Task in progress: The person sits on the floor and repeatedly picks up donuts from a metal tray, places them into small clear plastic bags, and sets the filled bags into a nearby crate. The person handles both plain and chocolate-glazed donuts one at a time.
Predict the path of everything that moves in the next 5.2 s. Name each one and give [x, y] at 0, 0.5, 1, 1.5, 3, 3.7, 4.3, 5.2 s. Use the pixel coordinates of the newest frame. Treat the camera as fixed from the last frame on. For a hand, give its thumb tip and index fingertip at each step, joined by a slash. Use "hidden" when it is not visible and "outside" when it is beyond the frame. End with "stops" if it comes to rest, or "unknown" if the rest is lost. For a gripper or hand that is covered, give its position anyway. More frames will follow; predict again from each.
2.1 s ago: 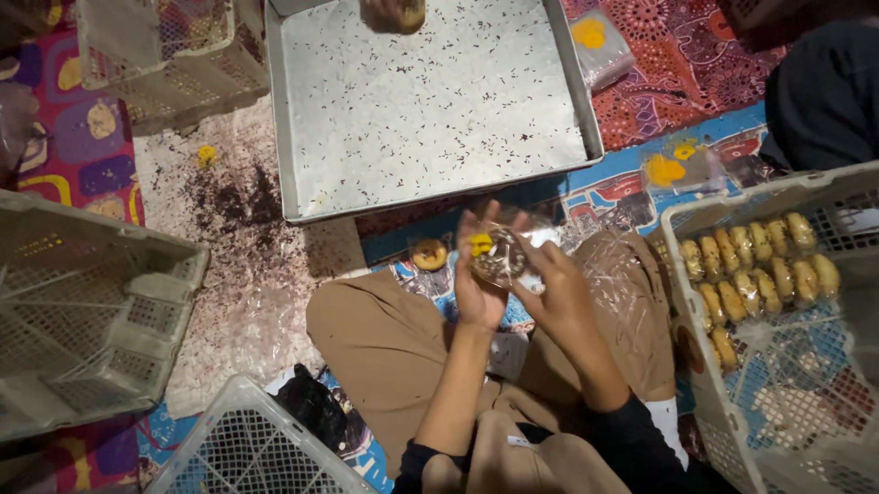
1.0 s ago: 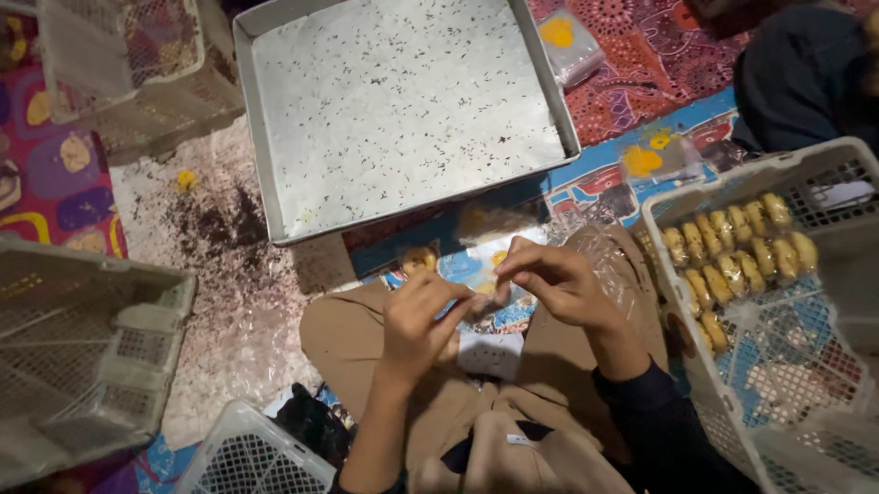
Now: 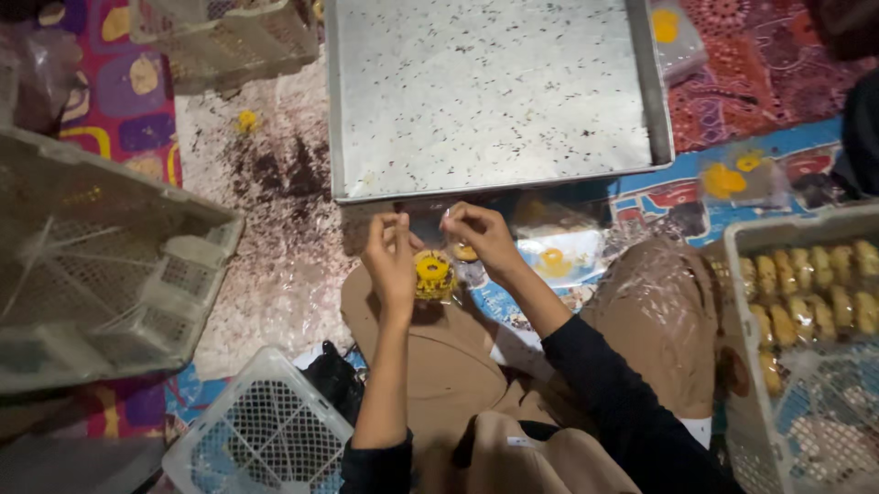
metal tray with sprinkle crumbs: [494, 75] [494, 75] [494, 75] [494, 75] [494, 75] [494, 75] [494, 75] [497, 58]
chocolate sprinkle donut: [433, 277] [415, 276] [417, 299] [581, 294] [794, 262] stops
clear bag with yellow logo: [433, 266] [415, 266] [420, 303] [582, 294] [796, 258] stops
bagged donut: [464, 250] [464, 250] [464, 250] [492, 245] hidden hidden hidden hidden
bunch of clear plastic strips: [659, 285] [659, 285] [659, 285] [659, 285] [659, 285] [631, 270] [325, 302] [317, 299]
left hand: [404, 217]/[406, 222] [383, 222]/[385, 229] [403, 306]/[400, 310] [483, 262]/[483, 239] [454, 301]/[473, 300] [446, 308]/[461, 305] [234, 396]/[241, 383] [391, 147]/[385, 149]
right hand: [444, 226]/[445, 233] [439, 227]/[436, 230] [450, 314]/[456, 299] [579, 302]/[593, 278] [675, 314]/[676, 291] [609, 279]/[623, 234] [337, 319]/[315, 311] [562, 164]/[568, 167]

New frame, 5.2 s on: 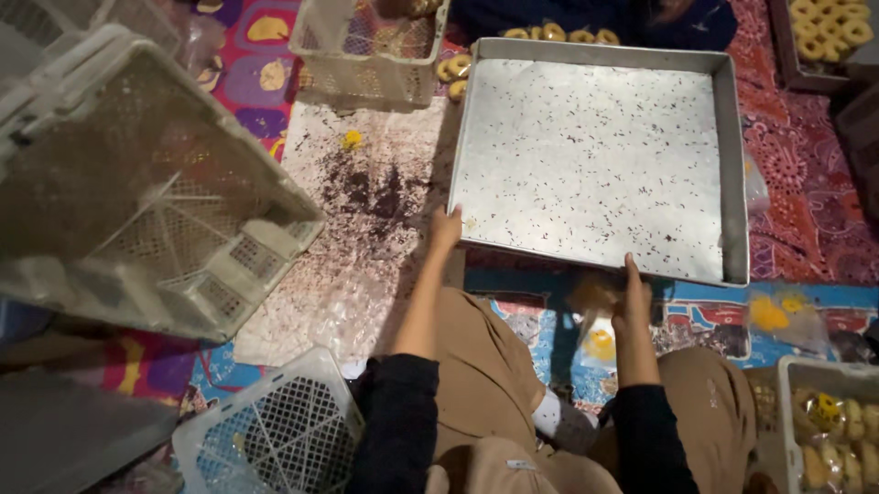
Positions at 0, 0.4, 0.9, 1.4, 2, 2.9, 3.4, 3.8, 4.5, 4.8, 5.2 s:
metal tray with sprinkle crumbs: [599, 158] [583, 136] [378, 130] [350, 94] [282, 122] [316, 159] stops
chocolate sprinkle donut: hidden hidden hidden hidden hidden [650, 221] [650, 221] [650, 221] [650, 221] [642, 236] [670, 270]
clear bag with yellow logo: hidden hidden hidden hidden hidden [592, 339] [618, 347] [629, 377] [671, 346] [486, 275] [520, 273]
left hand: [468, 202]/[458, 201] [425, 287]/[435, 288] [416, 277]/[434, 267] [420, 251]/[441, 246] [249, 218]/[226, 222] [407, 342]/[393, 321] [536, 387]/[534, 383] [526, 366]/[532, 325] [690, 400]/[661, 350] [481, 255]/[494, 254] [503, 252]/[528, 251]
right hand: [623, 261]/[623, 265] [598, 240]/[678, 213] [424, 195]/[419, 111] [381, 207]/[357, 139] [333, 249]/[291, 224] [628, 286]/[633, 286] [663, 347]/[663, 331] [656, 369]/[659, 342] [618, 380]/[639, 339] [616, 255]/[623, 226] [633, 303]/[655, 254]

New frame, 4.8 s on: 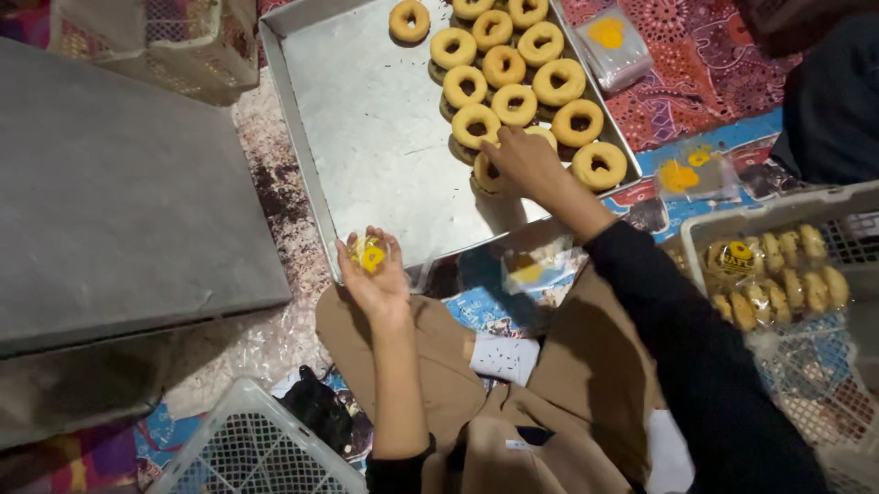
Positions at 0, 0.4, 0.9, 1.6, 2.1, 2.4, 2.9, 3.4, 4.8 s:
chocolate sprinkle donut: [492, 167] [499, 212] [470, 303] [523, 375] [510, 349] [437, 378] [421, 362] hidden [464, 278]
clear bag with yellow logo: [368, 255] [403, 239] [445, 266] [516, 352] [505, 329] [439, 355] [421, 366] hidden [464, 278]
chocolate sprinkle donut: [599, 165] [599, 165] [599, 165] [599, 165] [599, 165] [599, 165] [599, 165] [599, 165] [554, 202]
left hand: [339, 245]/[356, 236] [365, 231]/[396, 218] [435, 271]/[448, 232] [487, 311]/[490, 293] [520, 372]/[519, 358] [419, 350]/[418, 341] [398, 370]/[394, 373] [469, 265]/[456, 255] [388, 251]/[405, 234]
right hand: [485, 190]/[482, 157] [492, 250]/[501, 187] [492, 314]/[492, 293] [520, 346]/[508, 329] [539, 380]/[535, 368] [551, 364]/[532, 319] [444, 369]/[451, 374] [494, 252]/[496, 218] [546, 233]/[574, 176]

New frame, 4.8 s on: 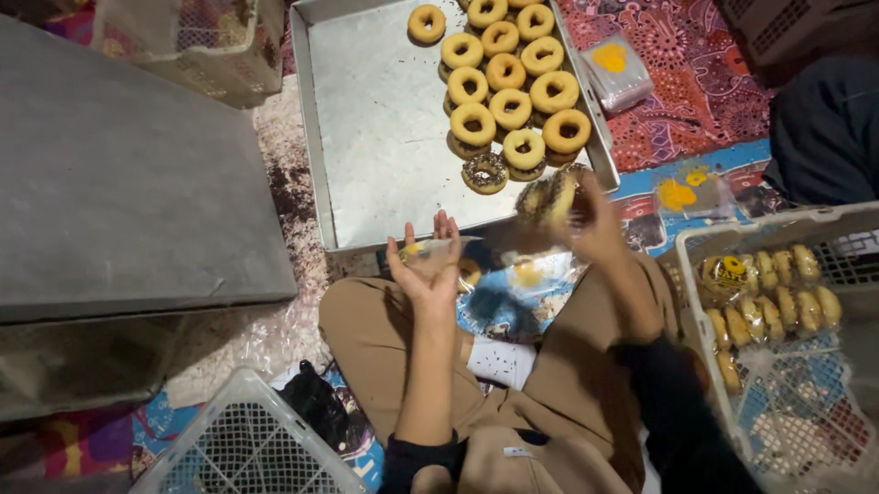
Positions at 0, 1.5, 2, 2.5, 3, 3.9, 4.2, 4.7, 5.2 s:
chocolate sprinkle donut: [552, 203] [529, 318] [479, 308] [404, 305] [459, 280] [459, 271] [460, 267] hidden hidden
clear bag with yellow logo: [423, 252] [537, 317] [482, 305] [404, 307] [459, 278] [459, 270] [460, 267] hidden hidden
chocolate sprinkle donut: hidden [573, 180] [573, 180] [573, 180] [573, 180] [573, 180] [564, 175] [480, 257] [458, 271]
clear bag with yellow logo: hidden hidden hidden hidden hidden [469, 260] [423, 249] [439, 246] [456, 270]
left hand: [392, 242]/[408, 227] [504, 290]/[497, 277] [459, 315]/[457, 309] [385, 304]/[375, 321] [447, 272]/[435, 269] [447, 239]/[461, 238] [393, 245]/[395, 231] [406, 236]/[414, 216] [423, 256]/[413, 240]
right hand: [542, 226]/[570, 175] [542, 268]/[533, 249] [518, 313]/[518, 279] [429, 311]/[426, 317] [515, 258]/[511, 235] [517, 253]/[521, 242] [551, 192]/[587, 169] [468, 279]/[487, 239] [468, 270]/[463, 254]

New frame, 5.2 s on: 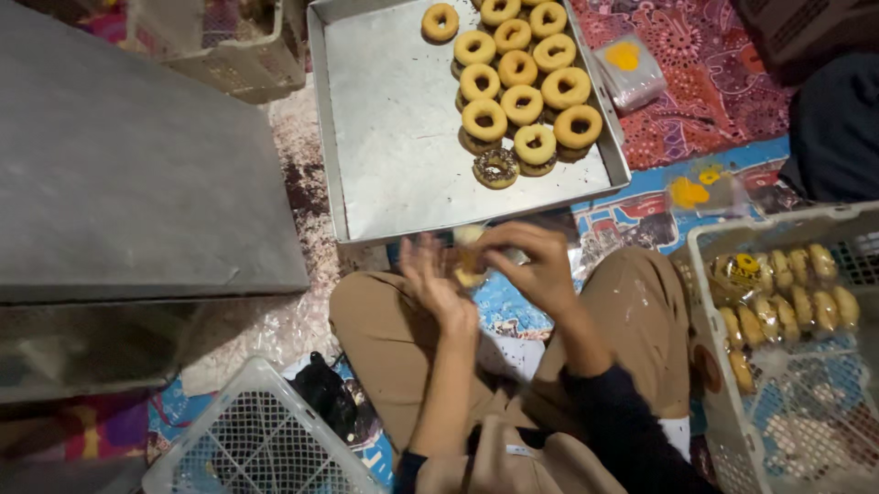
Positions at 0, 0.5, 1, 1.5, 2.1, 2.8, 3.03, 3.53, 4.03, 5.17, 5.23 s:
chocolate sprinkle donut: [467, 266] [467, 266] [467, 266] [467, 266] [582, 263] hidden hidden hidden hidden hidden hidden
clear bag with yellow logo: [467, 266] [467, 266] [467, 266] [467, 266] [582, 263] hidden hidden hidden hidden hidden hidden
chocolate sprinkle donut: [468, 257] [523, 262] [446, 313] [445, 295] [574, 292] hidden hidden hidden hidden hidden hidden
clear bag with yellow logo: [467, 257] [520, 265] [448, 304] [445, 298] [572, 293] hidden hidden hidden hidden hidden hidden
pale donut with chocolate topping: [534, 143] [534, 143] [534, 143] [534, 143] [534, 143] [534, 143] [534, 143] [534, 143] [534, 143] [456, 250] [456, 250]
left hand: [434, 244]/[425, 229] [519, 288]/[510, 278] [429, 251]/[436, 255] [429, 295]/[417, 299] [543, 283]/[553, 277] [460, 280]/[477, 277] [437, 291]/[451, 288] [488, 282]/[479, 270] [426, 236]/[443, 221] [425, 243]/[423, 228] [424, 249]/[422, 234]
right hand: [479, 254]/[474, 238] [521, 303]/[521, 283] [484, 299]/[469, 259] [453, 312]/[458, 320] [559, 299]/[595, 263] [832, 327]/[867, 328] [573, 260]/[575, 250] [524, 259]/[526, 250] [492, 279]/[486, 242] [463, 254]/[465, 241] [464, 262]/[464, 250]

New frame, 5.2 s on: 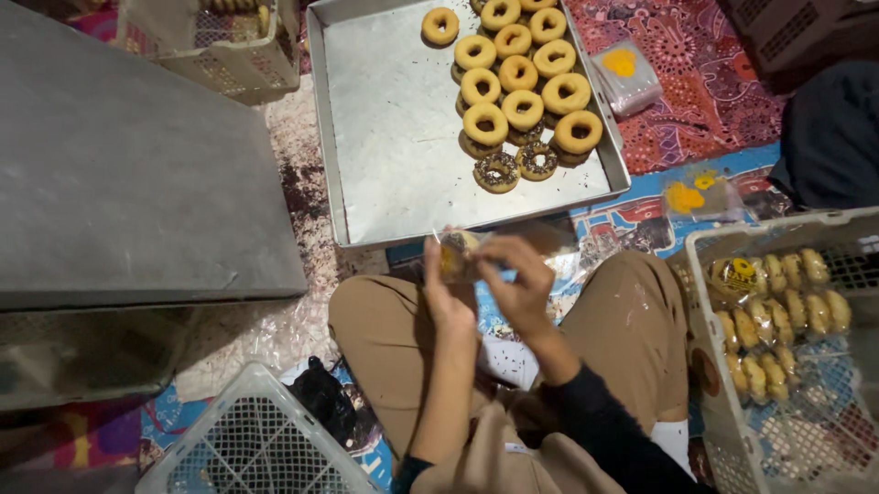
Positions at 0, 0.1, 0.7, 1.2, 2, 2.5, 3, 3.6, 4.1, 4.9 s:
pale donut with chocolate topping: [459, 255] [458, 255] [518, 288] [438, 313] hidden hidden [457, 261] stops
clear bag with yellow logo: [453, 255] [456, 255] [518, 286] [439, 304] hidden hidden [457, 261] stops
chocolate sprinkle donut: [496, 172] [496, 172] [496, 172] [496, 172] [496, 172] [496, 172] [490, 209] [477, 231] [517, 267] [420, 327]
clear bag with yellow logo: hidden hidden hidden hidden hidden [464, 252] [408, 223] [476, 227] [517, 269] [420, 327]
left hand: [428, 248]/[425, 233] [427, 254]/[424, 239] [504, 309]/[498, 298] [416, 257]/[419, 261] [498, 253]/[485, 262] [444, 251]/[449, 240] [374, 219]/[387, 208] [453, 228]/[426, 205] [509, 293]/[501, 287] [401, 314]/[393, 323]
right hand: [470, 260]/[471, 248] [471, 268]/[470, 256] [504, 319]/[509, 296] [465, 294]/[454, 264] [523, 250]/[519, 236] [492, 294]/[483, 267] [486, 227]/[498, 188] [480, 245]/[483, 224] [518, 305]/[516, 288] [447, 324]/[446, 334]

